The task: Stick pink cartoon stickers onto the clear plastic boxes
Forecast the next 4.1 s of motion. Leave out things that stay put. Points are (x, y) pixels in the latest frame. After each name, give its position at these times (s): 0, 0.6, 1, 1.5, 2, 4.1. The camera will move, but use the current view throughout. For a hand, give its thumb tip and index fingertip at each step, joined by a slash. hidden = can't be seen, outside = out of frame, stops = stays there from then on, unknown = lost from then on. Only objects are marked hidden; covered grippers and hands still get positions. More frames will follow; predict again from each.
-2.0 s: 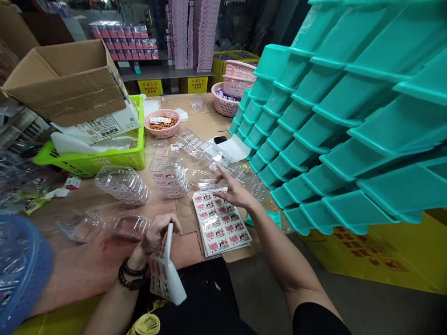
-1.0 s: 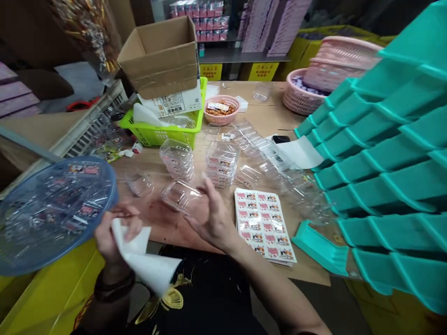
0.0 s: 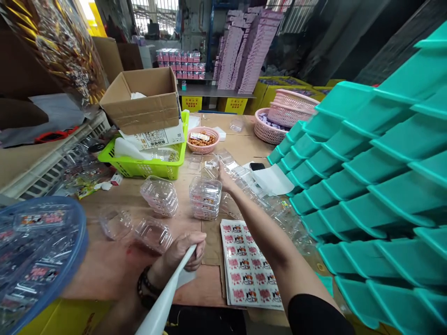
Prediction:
pink cartoon sticker sheet with white backing: (166, 296) (186, 323) (180, 309) (180, 316) (181, 314) (194, 334)
clear plastic box: (212, 167) (251, 240) (243, 247) (229, 241) (230, 241) (176, 234)
pink cartoon sticker: (221, 160) (274, 193) (259, 258) (234, 247) (234, 246) hidden
left hand: (204, 234)/(193, 254) (229, 246)/(242, 242) (217, 235)/(236, 246) (217, 235)/(222, 268) (218, 236)/(232, 264) (205, 253)/(205, 266)
right hand: (204, 182)/(214, 161) (259, 249)/(274, 193) (269, 260)/(267, 258) (238, 251)/(240, 255) (237, 249)/(240, 254) (182, 250)/(184, 209)

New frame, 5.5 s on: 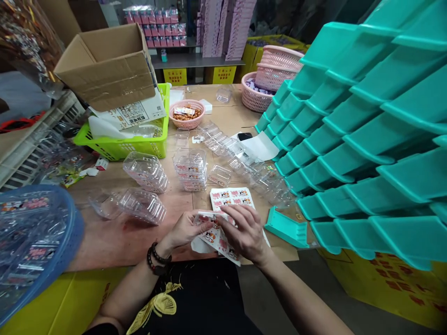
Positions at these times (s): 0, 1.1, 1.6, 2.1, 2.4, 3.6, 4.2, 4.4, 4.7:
pink cartoon sticker sheet with white backing: (218, 237) (202, 237) (244, 265) (239, 268) (238, 260) (236, 253) stops
clear plastic box: hidden (197, 136) (250, 209) (237, 199) (233, 198) (231, 203) stops
pink cartoon sticker: (207, 216) (193, 114) (263, 204) (271, 205) (279, 207) (228, 204) stops
left hand: (213, 223)/(215, 218) (203, 207)/(215, 231) (227, 198)/(248, 204) (221, 199)/(241, 201) (219, 198)/(238, 202) (219, 199)/(225, 208) stops
right hand: (223, 220)/(216, 219) (197, 137)/(190, 115) (237, 207)/(249, 190) (239, 211)/(236, 208) (286, 212)/(284, 213) (234, 204)/(241, 210) stops

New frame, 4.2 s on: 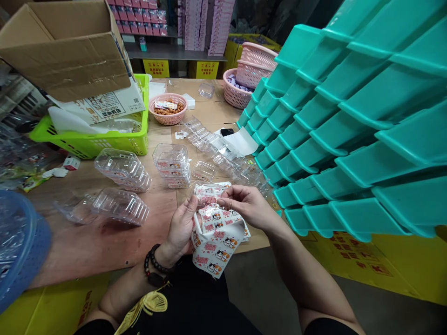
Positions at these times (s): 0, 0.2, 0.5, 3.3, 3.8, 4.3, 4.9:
pink cartoon sticker sheet with white backing: (217, 245) (217, 245) (217, 245) (213, 242) hidden hidden (201, 220)
clear plastic box: (212, 197) (212, 197) (212, 197) (194, 180) (109, 199) (115, 200) (115, 200)
left hand: (199, 194)/(205, 202) (200, 195)/(205, 202) (199, 195)/(206, 202) (203, 207)/(206, 207) unknown
right hand: (215, 200)/(222, 204) (214, 200)/(222, 204) (213, 200)/(222, 204) (196, 200)/(203, 170) (106, 213)/(118, 187) (160, 213)/(166, 192) (212, 216)/(214, 209)

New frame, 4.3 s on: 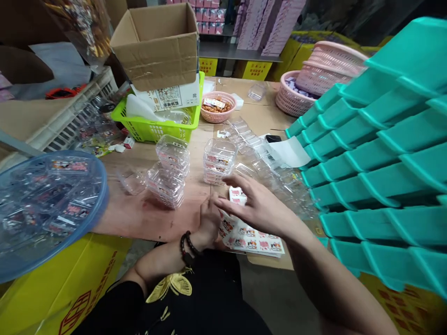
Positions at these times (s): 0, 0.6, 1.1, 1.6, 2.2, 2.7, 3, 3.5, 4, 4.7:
pink cartoon sticker sheet with white backing: hidden (239, 222) (245, 236) (248, 241) (208, 225) (210, 233) (218, 238) (204, 232) (198, 234) (197, 237)
clear plastic box: hidden hidden hidden hidden (246, 132) (235, 129) (274, 162) (255, 199) (249, 193) (251, 194)
pink cartoon sticker: hidden hidden (238, 217) (244, 217) (233, 131) (234, 100) (304, 122) (291, 194) (252, 194) (251, 197)
right hand: (208, 204)/(213, 186) (253, 221)/(255, 216) (252, 219)/(250, 215) (253, 221)/(248, 217) (243, 153)/(235, 127) (234, 137)/(234, 103) (265, 173)/(301, 115) (303, 196)/(293, 193) (258, 195)/(257, 182) (253, 196)/(259, 186)

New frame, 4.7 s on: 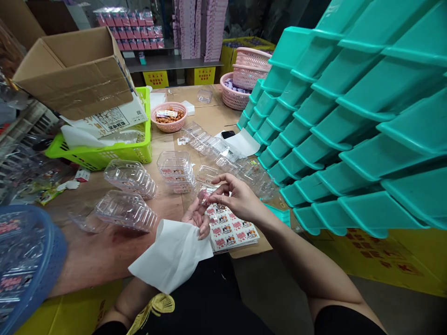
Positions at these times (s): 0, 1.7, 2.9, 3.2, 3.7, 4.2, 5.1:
pink cartoon sticker sheet with white backing: (171, 254) (204, 262) (196, 247) (210, 226) (211, 237) (219, 237) (209, 257)
clear plastic box: (210, 194) (206, 173) (112, 203) stops
pink cartoon sticker: hidden hidden hidden hidden (201, 212) (208, 217) (280, 155)
left hand: (197, 199)/(205, 190) (193, 201)/(202, 198) unknown
right hand: (206, 197)/(213, 184) (191, 192)/(201, 166) (182, 227)/(190, 204) (215, 221)/(223, 217) (204, 213)/(204, 213) (218, 218)/(210, 219) (257, 188)/(276, 154)

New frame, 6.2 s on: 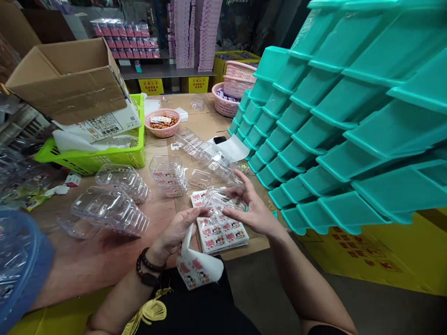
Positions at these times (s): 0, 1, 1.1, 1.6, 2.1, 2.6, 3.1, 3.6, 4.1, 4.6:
pink cartoon sticker sheet with white backing: (198, 263) (202, 287) (202, 285) (201, 286) (202, 285) (198, 284) (195, 285) (178, 284) (198, 247) (200, 252)
clear plastic box: (220, 203) (205, 204) (205, 204) (206, 204) (206, 203) (205, 202) (216, 189) (161, 218) stops
pink cartoon sticker: (236, 170) (206, 204) (206, 204) (205, 204) (204, 204) (200, 205) hidden hidden hidden hidden
left hand: (199, 208)/(206, 209) (194, 198)/(211, 204) (195, 198)/(212, 204) (194, 200)/(210, 206) (192, 201)/(208, 207) (191, 202)/(202, 219) (176, 204)/(191, 210) (139, 217)/(155, 218) (190, 227)/(184, 203) (201, 239)/(203, 238)
right hand: (222, 209)/(234, 169) (207, 204)/(214, 211) (206, 204)/(214, 212) (204, 203)/(215, 210) (202, 203)/(216, 209) (206, 200)/(224, 199) (215, 210)/(213, 183) (168, 223)/(166, 205) (202, 240)/(204, 237) (208, 237)/(204, 236)

